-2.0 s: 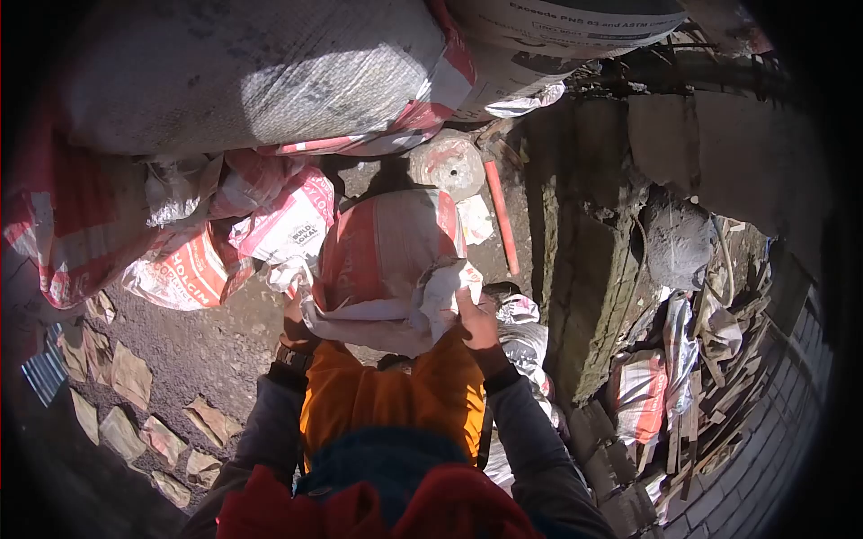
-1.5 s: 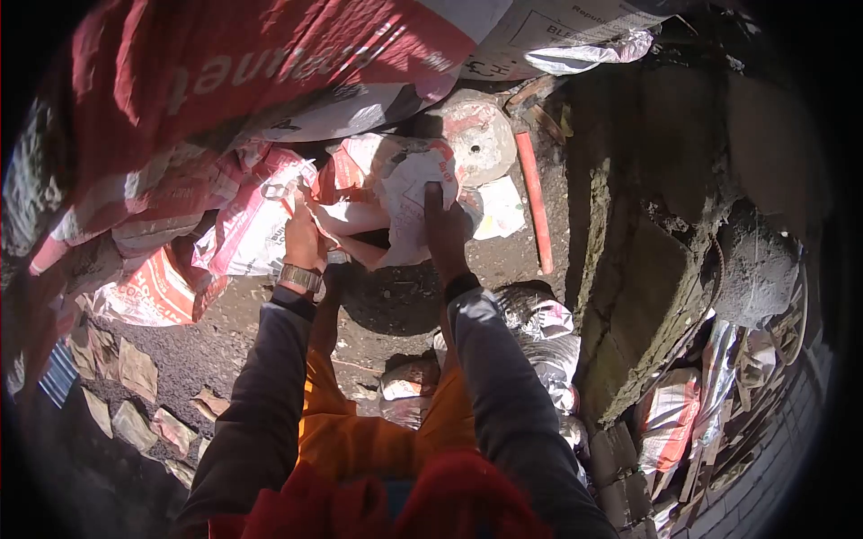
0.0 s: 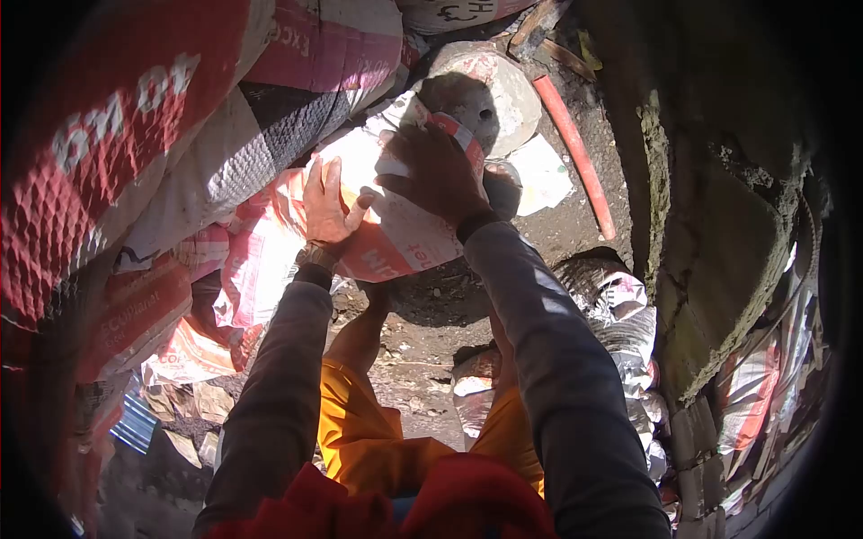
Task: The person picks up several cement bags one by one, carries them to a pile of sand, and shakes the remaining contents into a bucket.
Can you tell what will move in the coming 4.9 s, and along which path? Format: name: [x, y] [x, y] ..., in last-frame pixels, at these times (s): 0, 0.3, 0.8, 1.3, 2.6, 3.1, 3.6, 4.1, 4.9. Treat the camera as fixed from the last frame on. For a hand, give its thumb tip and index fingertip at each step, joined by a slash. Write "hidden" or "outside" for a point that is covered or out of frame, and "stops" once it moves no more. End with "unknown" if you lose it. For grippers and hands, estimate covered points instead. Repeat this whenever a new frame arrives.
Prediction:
left hand: [369, 191]/[336, 154] [343, 208]/[319, 163] [259, 451]/[243, 422] [302, 499]/[305, 494] [301, 499]/[300, 488] [301, 486]/[300, 480] [404, 509]/[407, 503] [432, 489]/[434, 484] [442, 500]/[441, 495]
right hand: [388, 170]/[396, 135] [384, 191]/[395, 141] [511, 512]/[548, 502] [441, 515]/[458, 499] [363, 509]/[366, 503] [385, 520]/[389, 515] [361, 488]/[361, 484] [378, 488]/[376, 484] [482, 508]/[484, 503]

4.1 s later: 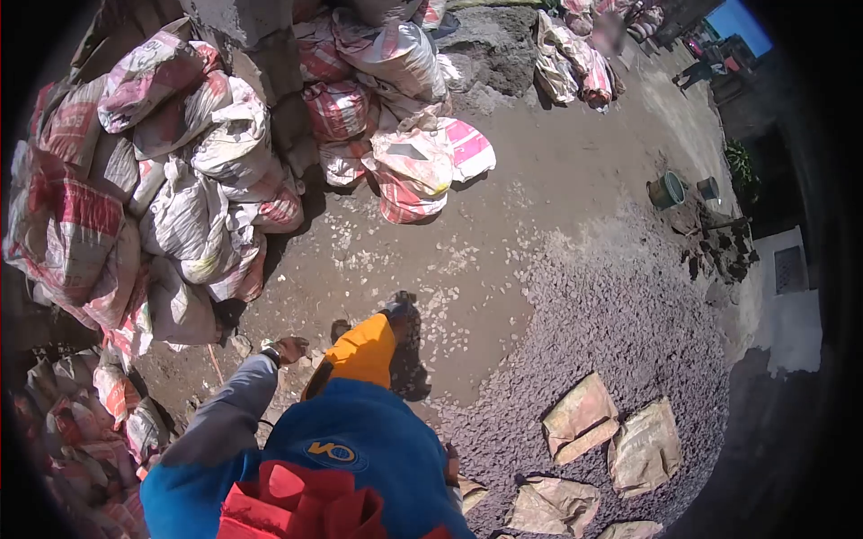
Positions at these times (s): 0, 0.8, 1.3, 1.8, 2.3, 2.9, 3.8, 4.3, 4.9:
worn white cement bag with gray patch: [409, 159] [409, 159] [409, 159] [405, 154] [422, 157] [424, 159] [425, 172] [403, 171] [256, 365]
left hand: [307, 348]/[307, 342] [321, 320]/[316, 324] [364, 210]/[356, 219] [383, 136]/[357, 150] [383, 138]/[382, 135] [408, 142]/[397, 131] [417, 166]/[414, 162] [374, 169]/[374, 170] [236, 417]/[226, 420]
right hand: [437, 440]/[445, 437] [460, 154]/[465, 153] [450, 120]/[452, 118] [426, 135]/[435, 125] [482, 154]/[480, 152] [446, 143]/[446, 131] [463, 152]/[458, 161] [441, 173]/[436, 179] [225, 311]/[227, 314]

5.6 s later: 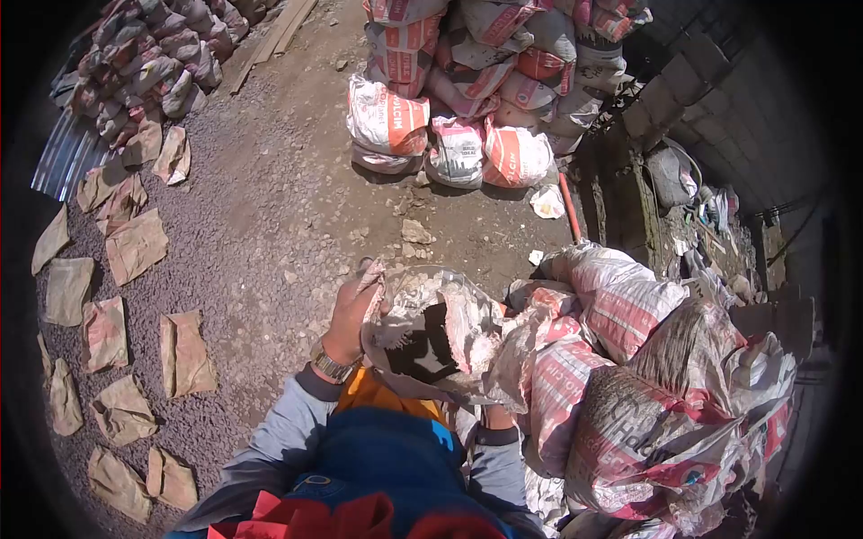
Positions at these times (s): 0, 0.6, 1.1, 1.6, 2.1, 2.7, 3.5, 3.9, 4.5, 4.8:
worn white cement bag with gray patch: [434, 337] [474, 140] [493, 112] [463, 134] stops
left hand: [384, 292]/[388, 289] [462, 93]/[463, 92] [472, 68]/[472, 71] [440, 112]/[444, 116] [434, 118]/[432, 121] [436, 119]/[431, 117] [454, 122]/[453, 116] [432, 108]/[431, 98] [293, 174]/[292, 171] [299, 196]/[301, 188]
right hand: [515, 315]/[500, 308] [552, 146]/[541, 146] [536, 116]/[532, 118] [492, 124]/[487, 129] [488, 118]/[490, 127] [471, 118]/[480, 110] [465, 119]/[467, 112] [511, 178]/[522, 173] [478, 244]/[481, 250] [441, 303]/[449, 305]

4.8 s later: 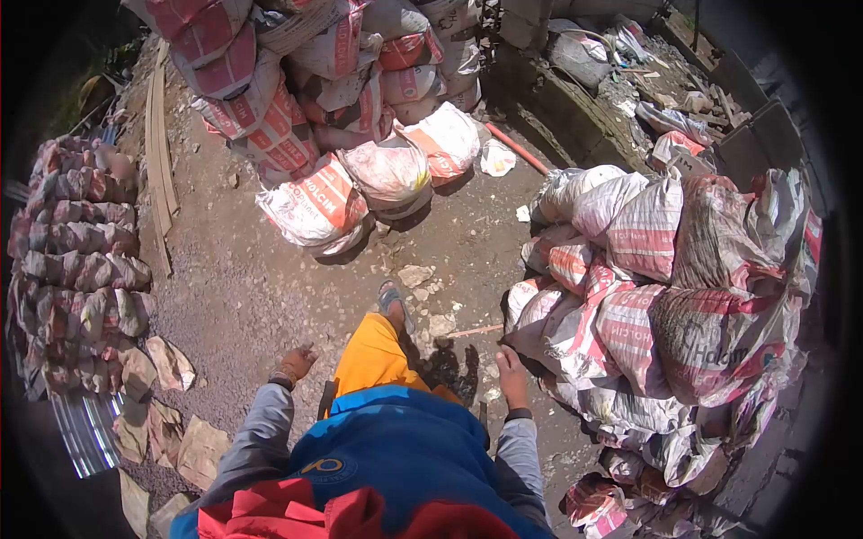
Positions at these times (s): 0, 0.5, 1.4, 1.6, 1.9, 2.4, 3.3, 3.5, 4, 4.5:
left hand: [316, 354]/[309, 343] [315, 437]/[319, 423] [336, 480]/[334, 470] [375, 488]/[376, 482] [523, 532]/[526, 520] [543, 514]/[543, 508] outside/[575, 533] outside [601, 521]/[591, 510] [603, 493]/[596, 488]
right hand: [501, 355]/[506, 348] [502, 487]/[498, 487] outside outside outside outside outside outside [602, 530]/[613, 525] [592, 505]/[601, 503]

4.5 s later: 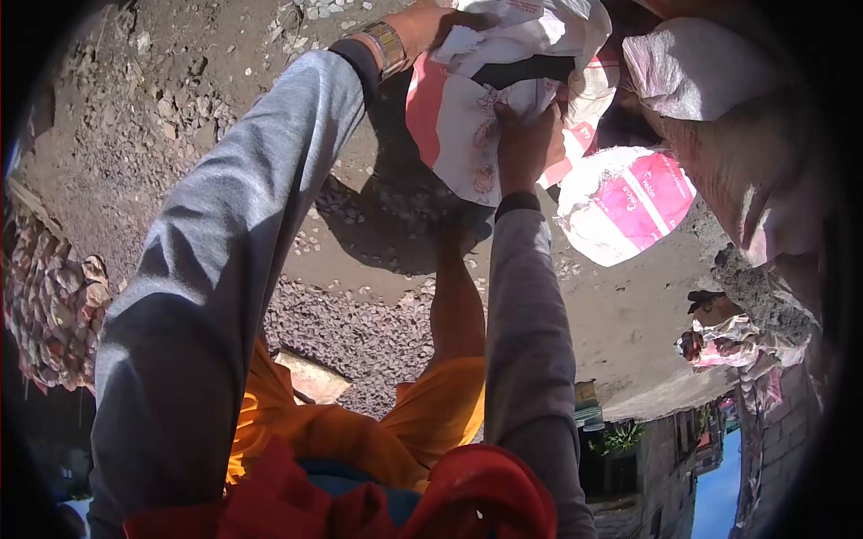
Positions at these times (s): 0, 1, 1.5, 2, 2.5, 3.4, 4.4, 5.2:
red and white ECOPlanet cement bag: [499, 101] [447, 213] [356, 218] hidden hidden hidden hidden hidden
left hand: [494, 35]/[475, 37] [321, 188]/[341, 204] [303, 225]/[306, 220] unknown
right hand: [501, 108]/[554, 105] [515, 303]/[494, 279] [424, 293]/[439, 274] unknown

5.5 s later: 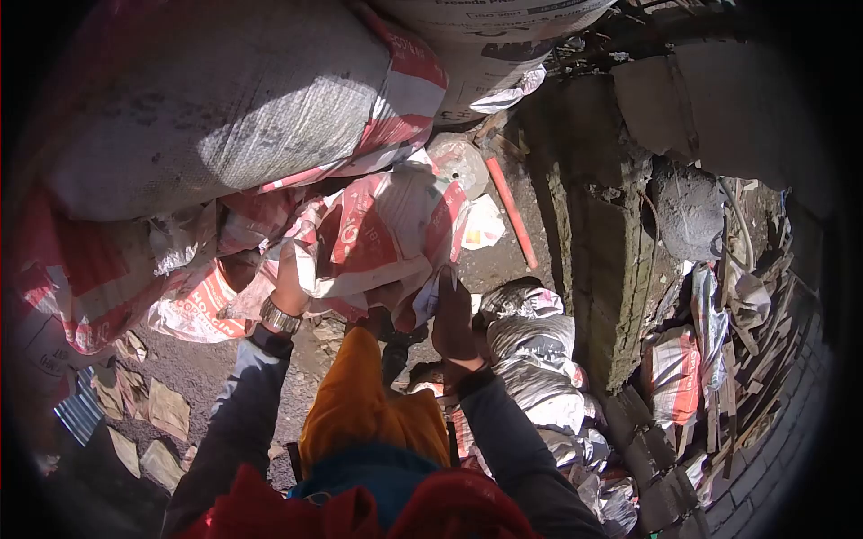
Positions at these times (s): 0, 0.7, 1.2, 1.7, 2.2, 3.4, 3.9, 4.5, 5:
red and white ECOPlanet cement bag: [384, 240] [386, 242] [382, 232] [380, 220] [390, 220] stops
left hand: [316, 243]/[320, 229] [328, 241]/[341, 242] [389, 263]/[388, 252] [347, 227]/[348, 223] [354, 226]/[342, 201] [331, 469]/[330, 454] [278, 467]/[277, 455] [222, 429]/[222, 419] [311, 511]/[316, 505]
right hand: [446, 270]/[436, 279] [446, 247]/[437, 246] [421, 196]/[448, 188] [418, 204]/[441, 188] [374, 226]/[378, 206] [393, 489]/[396, 482] [328, 507]/[332, 503] [325, 517]/[332, 513] [298, 497]/[302, 497]

